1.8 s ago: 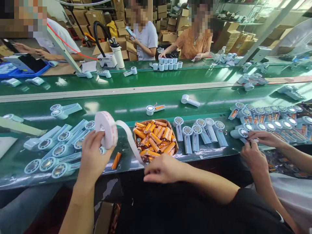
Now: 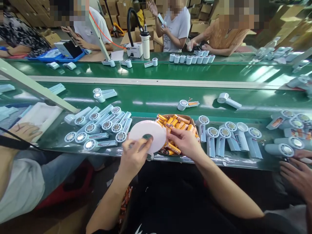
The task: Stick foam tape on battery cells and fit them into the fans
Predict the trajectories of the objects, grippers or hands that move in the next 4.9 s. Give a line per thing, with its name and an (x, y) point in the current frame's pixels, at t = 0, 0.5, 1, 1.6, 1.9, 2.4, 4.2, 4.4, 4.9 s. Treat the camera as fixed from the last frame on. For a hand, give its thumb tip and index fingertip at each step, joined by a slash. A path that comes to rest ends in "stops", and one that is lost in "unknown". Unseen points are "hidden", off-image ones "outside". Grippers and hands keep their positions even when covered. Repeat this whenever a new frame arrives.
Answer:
white foam tape roll: (148, 137) (166, 132) (164, 130) (164, 130) (164, 130) (164, 130) (164, 130) (165, 131) (148, 128)
light blue fan housing: (123, 133) (123, 133) (134, 128) (145, 121) (170, 100) (172, 103) (181, 96) (186, 102) (186, 102)
orange battery cell: (168, 133) (238, 90) (219, 120) (222, 112) (197, 92) (178, 97) (187, 99) (193, 105) (193, 105)
left hand: (142, 147)/(152, 138) (167, 151)/(167, 131) (130, 131)/(130, 133) (142, 125)/(142, 123) (163, 101)/(166, 102) (167, 104)/(167, 106) (178, 100)/(180, 95) (162, 137)/(171, 125) (147, 139)/(148, 128)
right hand: (164, 135)/(161, 131) (230, 98)/(229, 96) (219, 118)/(222, 125) (219, 116)/(223, 109) (196, 93)/(196, 89) (175, 100)/(175, 95) (187, 100)/(187, 106) (192, 123)/(187, 123) (160, 167)/(165, 171)

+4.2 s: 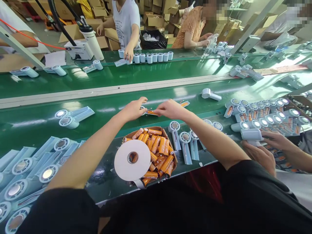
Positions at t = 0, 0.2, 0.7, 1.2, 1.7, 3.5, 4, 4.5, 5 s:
white foam tape roll: (133, 159) (134, 161) (106, 176) (117, 168) (127, 174) (145, 152) (145, 152) (145, 152) (126, 150)
light blue fan housing: (145, 110) (175, 112) stops
light blue fan housing: hidden hidden (37, 229) (37, 229) (37, 229) (140, 119) (140, 117) (140, 112) (156, 113)
orange battery cell: (153, 112) (181, 114) stops
orange battery cell: hidden hidden hidden hidden (147, 163) (147, 114) (147, 115) (147, 116) (165, 114)
left hand: (145, 112)/(146, 105) (134, 167)/(142, 146) (113, 183)/(107, 174) (128, 181)/(124, 169) (130, 189)/(131, 176) (135, 121)/(136, 121) (139, 114)/(139, 115) (139, 112)/(143, 107) (131, 166)/(130, 150)
right hand: (154, 112)/(156, 116) (162, 142)/(159, 141) (133, 226)/(142, 221) (145, 154)/(140, 148) (155, 169)/(143, 175) (145, 116)/(142, 110) (145, 119)/(142, 115) (147, 120)/(146, 118) (165, 154)/(156, 148)

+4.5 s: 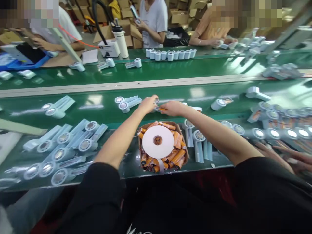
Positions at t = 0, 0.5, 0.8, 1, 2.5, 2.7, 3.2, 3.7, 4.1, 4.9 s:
white foam tape roll: (158, 141) (143, 135) (141, 137) (139, 139) (146, 137) (148, 139) (151, 136) stops
light blue fan housing: (157, 105) (173, 107) stops
light blue fan housing: hidden (90, 144) (90, 144) (90, 144) (90, 144) (90, 144) (93, 137) (131, 111) (136, 113) (142, 113)
orange battery cell: (162, 110) (181, 109) stops
orange battery cell: hidden hidden (178, 144) (181, 134) (191, 167) (186, 149) (218, 129) (177, 99) (135, 100) (136, 105)
left hand: (156, 106)/(159, 102) (145, 151)/(146, 136) (141, 154)/(141, 141) (139, 153)/(140, 141) (151, 151)/(153, 139) (156, 151)/(154, 139) (97, 142)/(95, 137) (122, 116)/(131, 114) (130, 114)/(132, 115) (136, 111)/(139, 112)
right hand: (162, 114)/(161, 112) (177, 147)/(168, 140) (168, 141)/(165, 140) (174, 115)/(165, 117) (168, 150)/(165, 133) (180, 130)/(179, 125) (214, 132)/(213, 124) (176, 100)/(175, 91) (137, 105)/(137, 99) (141, 109)/(140, 104)

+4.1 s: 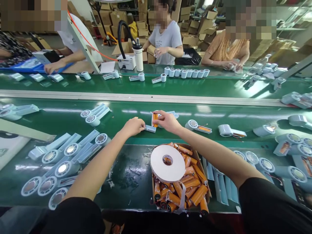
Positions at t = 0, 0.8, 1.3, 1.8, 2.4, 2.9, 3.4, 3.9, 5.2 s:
white foam tape roll: (168, 162) (168, 162) (168, 162) (168, 162) (141, 165) (151, 170) (157, 170) (171, 158) (171, 158)
light blue fan housing: (148, 128) (154, 127) (157, 122) (155, 125) (182, 124) stops
light blue fan housing: (173, 115) (173, 115) (173, 115) (173, 115) (173, 115) (173, 115) (173, 115) (184, 117) (200, 124)
orange battery cell: (155, 120) (153, 122) (166, 131) (189, 146) stops
orange battery cell: hidden hidden hidden hidden hidden (199, 161) (195, 166) (239, 130) (209, 130)
left hand: (141, 128)/(143, 129) (148, 125)/(151, 126) (157, 124)/(155, 120) (162, 134)/(163, 123) (146, 180)/(153, 168) (144, 185)/(156, 175) (160, 184)/(166, 171) (191, 127)/(186, 124) (199, 133)/(198, 126)
right hand: (151, 121)/(151, 114) (154, 124)/(153, 118) (155, 131)/(156, 128) (176, 138)/(179, 139) outside (202, 172)/(186, 157) (198, 175)/(186, 156) (247, 135)/(245, 125) (209, 134)/(204, 127)

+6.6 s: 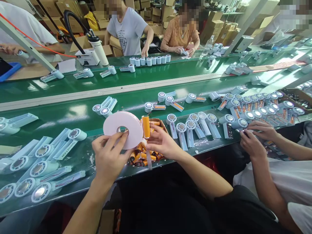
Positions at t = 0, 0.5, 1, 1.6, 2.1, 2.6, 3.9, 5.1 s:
white foam tape roll: (123, 129) (130, 127) (137, 131) (137, 131) (137, 131) (137, 131) (97, 149) (144, 128)
light blue fan housing: (108, 109) (108, 109) (108, 109) (141, 103) (146, 101) (144, 93) (169, 88) (169, 88)
orange battery cell: (146, 127) (161, 123) (209, 96) (177, 92) (161, 93) (149, 95) (163, 100) (163, 100)
orange battery cell: hidden hidden hidden hidden hidden hidden (135, 130) (170, 106)
left hand: (130, 143)/(129, 130) (131, 144)/(141, 129) (154, 110)/(153, 108) (138, 106)/(140, 104) (147, 98)/(142, 100) (146, 97)/(144, 95) (109, 162)/(102, 151) (144, 142)/(146, 132)
right hand: (143, 151)/(144, 138) (155, 129)/(155, 118) (211, 94)/(213, 88) (175, 94)/(178, 89) unknown

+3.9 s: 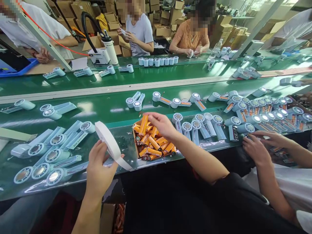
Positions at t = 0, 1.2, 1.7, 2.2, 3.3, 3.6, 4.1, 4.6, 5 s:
white foam tape roll: (108, 140) (151, 124) (152, 126) (153, 132) (153, 128) stops
light blue fan housing: (139, 103) (139, 103) (139, 103) (139, 103) (159, 108) (161, 108) (164, 110) (166, 109) (166, 105)
orange battery cell: (144, 124) (178, 103) (176, 112) (251, 53) (172, 94) (169, 98) (168, 104) (170, 106) (171, 107)
left hand: (119, 153)/(113, 141) (151, 136)/(153, 128) (157, 136)/(156, 127) (153, 146)/(156, 135) (154, 109)/(158, 109) (155, 108)/(160, 111) (160, 112)/(160, 110) (164, 112)/(163, 109) (168, 105)/(167, 104)
right hand: (144, 120)/(138, 119) (179, 98)/(180, 95) (176, 112)/(180, 109) (237, 62)/(240, 52) (170, 96)/(169, 89) (168, 99)/(166, 94) (167, 106)/(164, 103) (168, 108)/(166, 106) (169, 108)/(167, 106)

